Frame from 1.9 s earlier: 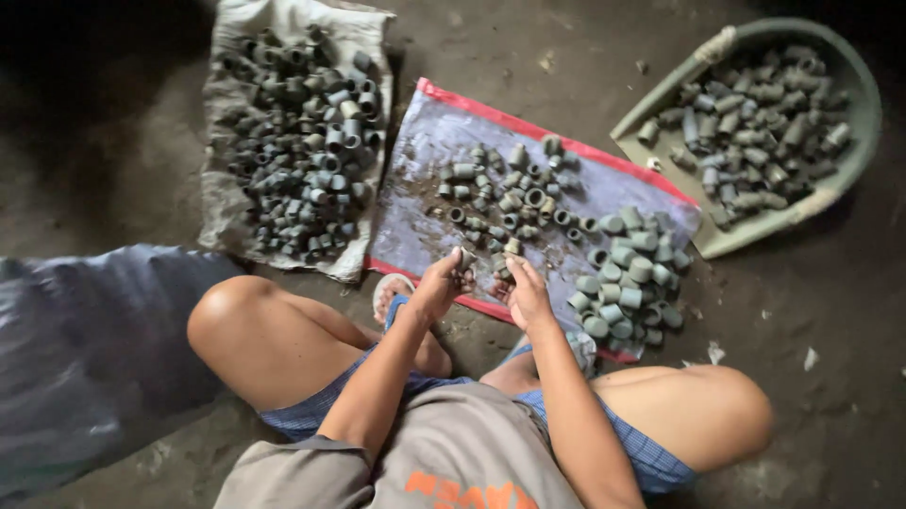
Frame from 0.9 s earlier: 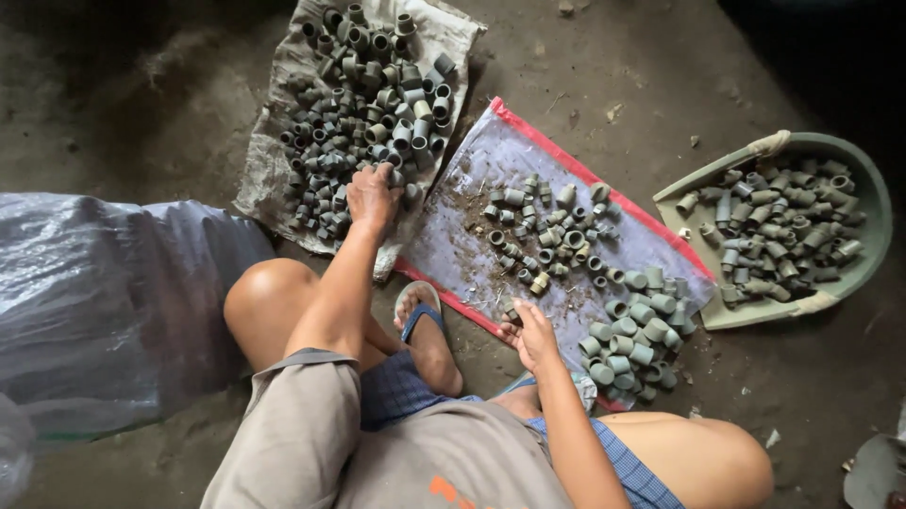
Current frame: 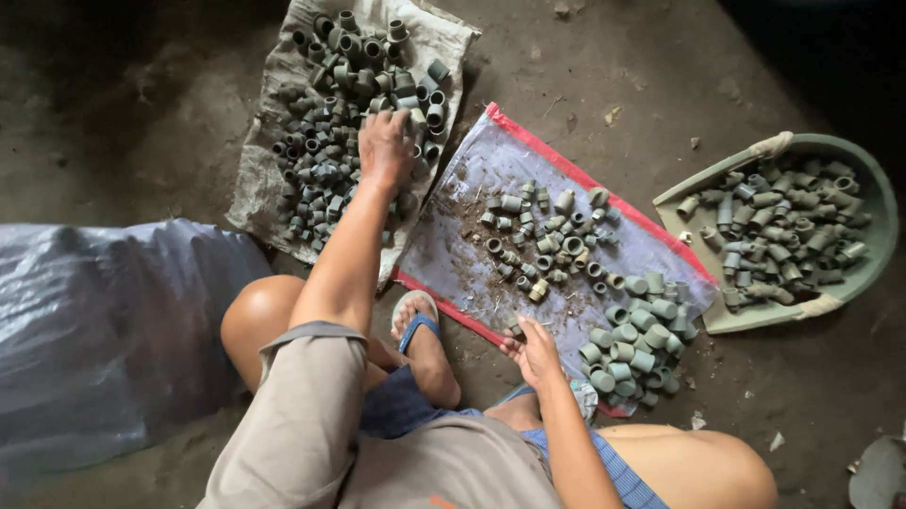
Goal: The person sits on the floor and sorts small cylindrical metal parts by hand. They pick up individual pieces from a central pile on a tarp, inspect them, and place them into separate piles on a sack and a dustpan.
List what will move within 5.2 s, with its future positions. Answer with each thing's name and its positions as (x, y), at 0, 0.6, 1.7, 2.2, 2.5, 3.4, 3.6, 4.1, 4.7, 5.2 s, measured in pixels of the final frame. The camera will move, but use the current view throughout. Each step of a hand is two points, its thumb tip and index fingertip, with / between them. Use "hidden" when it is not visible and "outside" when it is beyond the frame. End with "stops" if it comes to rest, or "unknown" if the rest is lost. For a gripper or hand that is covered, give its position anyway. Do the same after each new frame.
handful of small dark fittings: (514, 329) (517, 324) (514, 323) (509, 319) (509, 325) (500, 320) (467, 282) (342, 182) hidden hidden
left hand: (411, 143)/(409, 116) (418, 143)/(416, 124) (412, 114)/(417, 114) (390, 105)/(389, 96) (364, 154)/(361, 151) (452, 214)/(441, 218) (464, 248)/(485, 267) (318, 170)/(339, 172) (477, 319)/(473, 314) (525, 265)/(540, 244)
right hand: (520, 318)/(518, 317) (521, 311)/(520, 315) (519, 310)/(513, 307) (516, 307)/(512, 307) (515, 310)/(512, 311) (501, 307)/(503, 304) (473, 290)/(480, 272) (507, 322)/(509, 315) (488, 339)/(484, 332) (548, 293)/(547, 290)

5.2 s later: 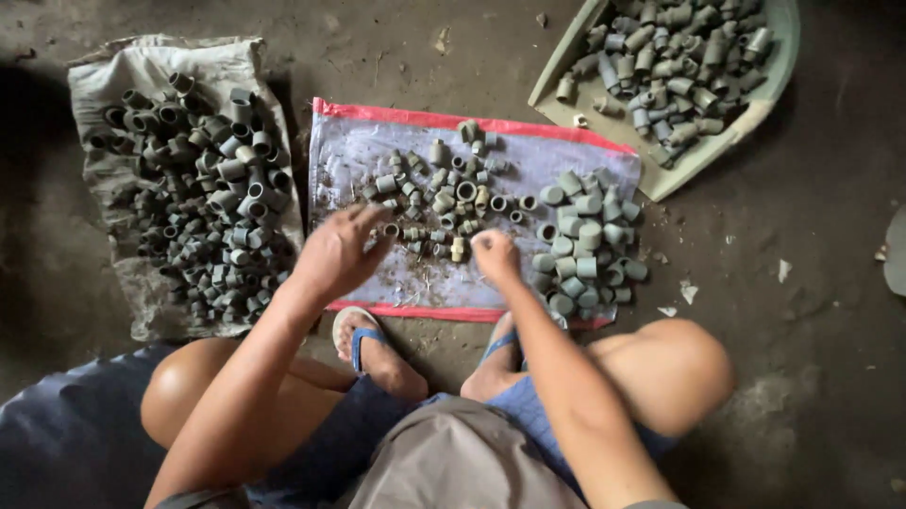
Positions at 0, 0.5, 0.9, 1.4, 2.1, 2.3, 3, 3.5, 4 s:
olive-gray threaded adapter: (469, 130) (468, 133) (452, 141) hidden hidden hidden hidden (433, 273) hidden
light gray threaded adapter: (439, 151) (439, 151) (445, 152) (435, 169) (325, 191) (286, 199) hidden hidden (444, 302)
left hand: (390, 244)/(394, 216) (428, 292)/(432, 280) (428, 254)/(425, 228) (395, 216)/(384, 204) (367, 203)/(366, 192) (391, 206)/(384, 193) (415, 239)/(400, 203) (461, 300)/(448, 262) (466, 306)/(454, 277)
right hand: (475, 243)/(476, 240) (468, 152)/(463, 123) (449, 149)/(447, 141) (437, 164)/(448, 149) (370, 211)/(372, 210) (290, 182)/(294, 182) (440, 214)/(421, 219) (472, 262)/(467, 254) (468, 308)/(468, 290)

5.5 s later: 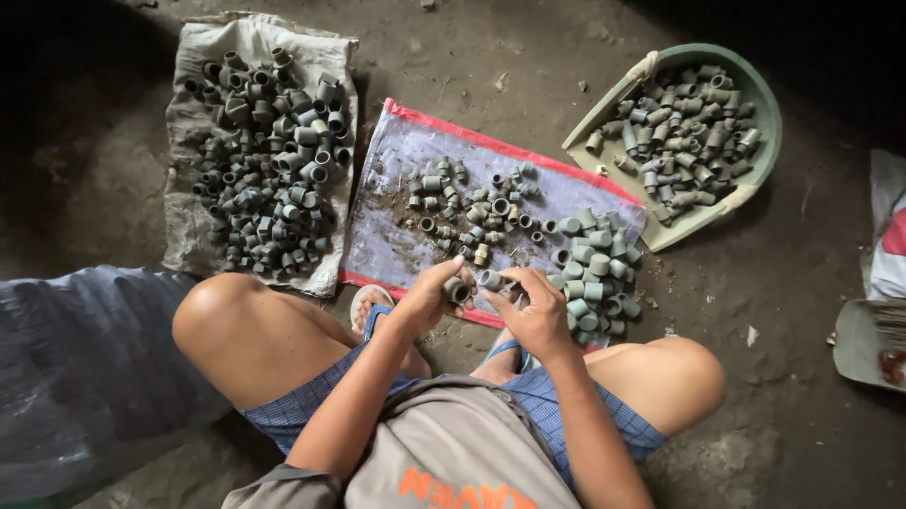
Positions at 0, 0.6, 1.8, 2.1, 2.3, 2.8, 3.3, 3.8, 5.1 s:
olive-gray threaded adapter: (457, 290) (452, 300) (432, 297) (418, 293) (414, 291) hidden hidden hidden hidden
light gray threaded adapter: (490, 280) (465, 283) (434, 274) (407, 274) (404, 271) (427, 277) (426, 285) (389, 291) (298, 157)
left hand: (464, 255)/(472, 276) (458, 276)/(466, 276) (431, 275)/(437, 272) (415, 273)/(421, 270) (411, 271)/(414, 269) (389, 276)/(389, 264) (415, 289)/(411, 271) (378, 283)/(389, 280) (304, 166)/(292, 148)
right hand: (487, 292)/(501, 276) (463, 289)/(470, 274) (435, 285)/(438, 266) (414, 278)/(410, 264) (405, 276)/(405, 258) (429, 270)/(428, 275) (398, 284)/(398, 280) (423, 289)/(425, 289) (461, 317)/(464, 314)

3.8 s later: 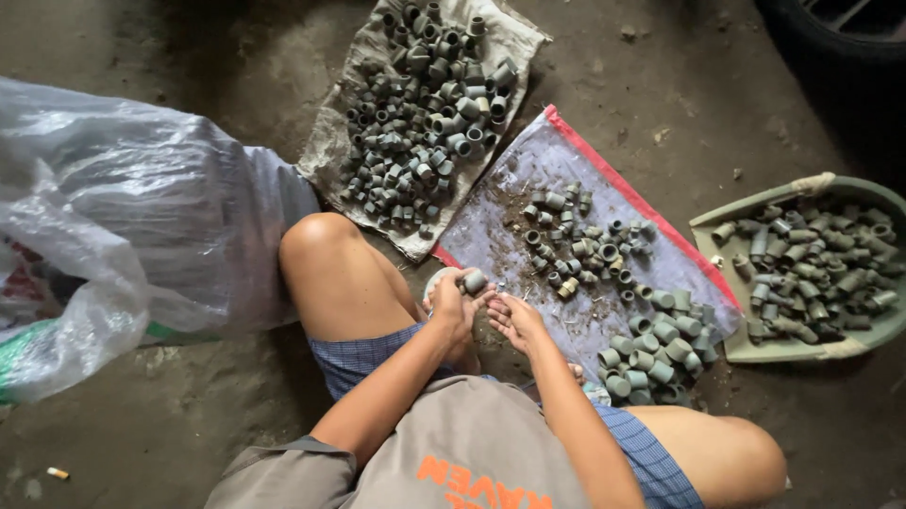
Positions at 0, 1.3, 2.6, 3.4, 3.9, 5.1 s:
light gray threaded adapter: (473, 281) (448, 123) hidden hidden hidden hidden
small gray pipe fitting: hidden (575, 249) (571, 247) (487, 176) hidden hidden
gray-green end cap: (643, 291) (643, 291) (643, 291) (643, 291) (640, 283) (578, 287)
left hand: (467, 270)/(476, 271) (449, 134)/(448, 113) (522, 286)/(530, 266) (505, 182)/(496, 171) (475, 95)/(459, 86) (573, 297)/(572, 279)
right hand: (498, 292)/(497, 293) (521, 335)/(522, 333) (569, 253)/(583, 247) (568, 238)/(571, 229) (641, 277)/(635, 285) (583, 290)/(574, 284)

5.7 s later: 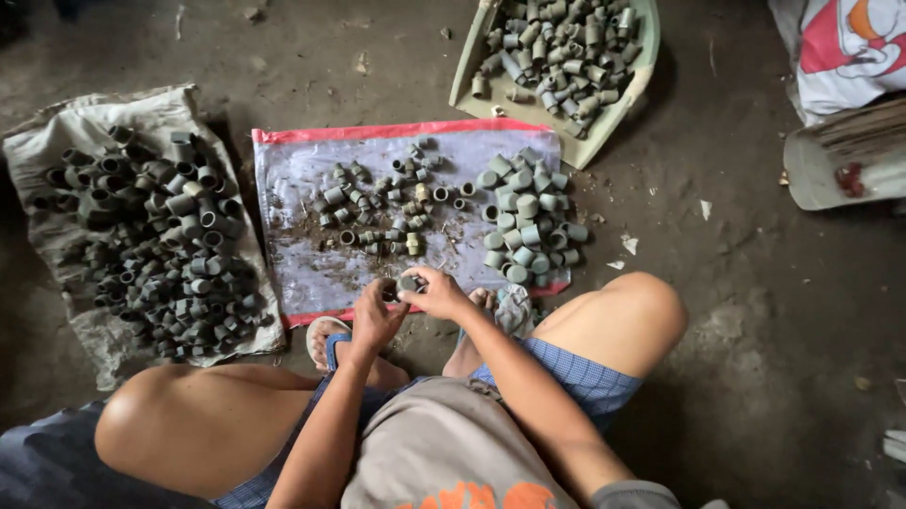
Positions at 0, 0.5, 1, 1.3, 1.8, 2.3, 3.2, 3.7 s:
gray-green end cap: (411, 284) (493, 253) (490, 223) (481, 219) hidden hidden hidden hidden
gray-green threaded fitting: (467, 189) (467, 189) (467, 189) (467, 189) (467, 189) (453, 202) (324, 288) (267, 273)
left hand: (407, 298)/(394, 284) (413, 310)/(407, 299) (396, 316)/(393, 307) (398, 314)/(394, 306) (395, 309)/(392, 303) (396, 301)/(394, 296) (292, 280)/(304, 269) (261, 274)/(260, 267)
right hand: (402, 298)/(402, 275) (485, 258)/(490, 246) (485, 231)/(495, 216) (482, 223)/(489, 215) (465, 194)/(468, 183) (443, 211)/(447, 203) (390, 292)/(390, 285) (414, 320)/(417, 316)

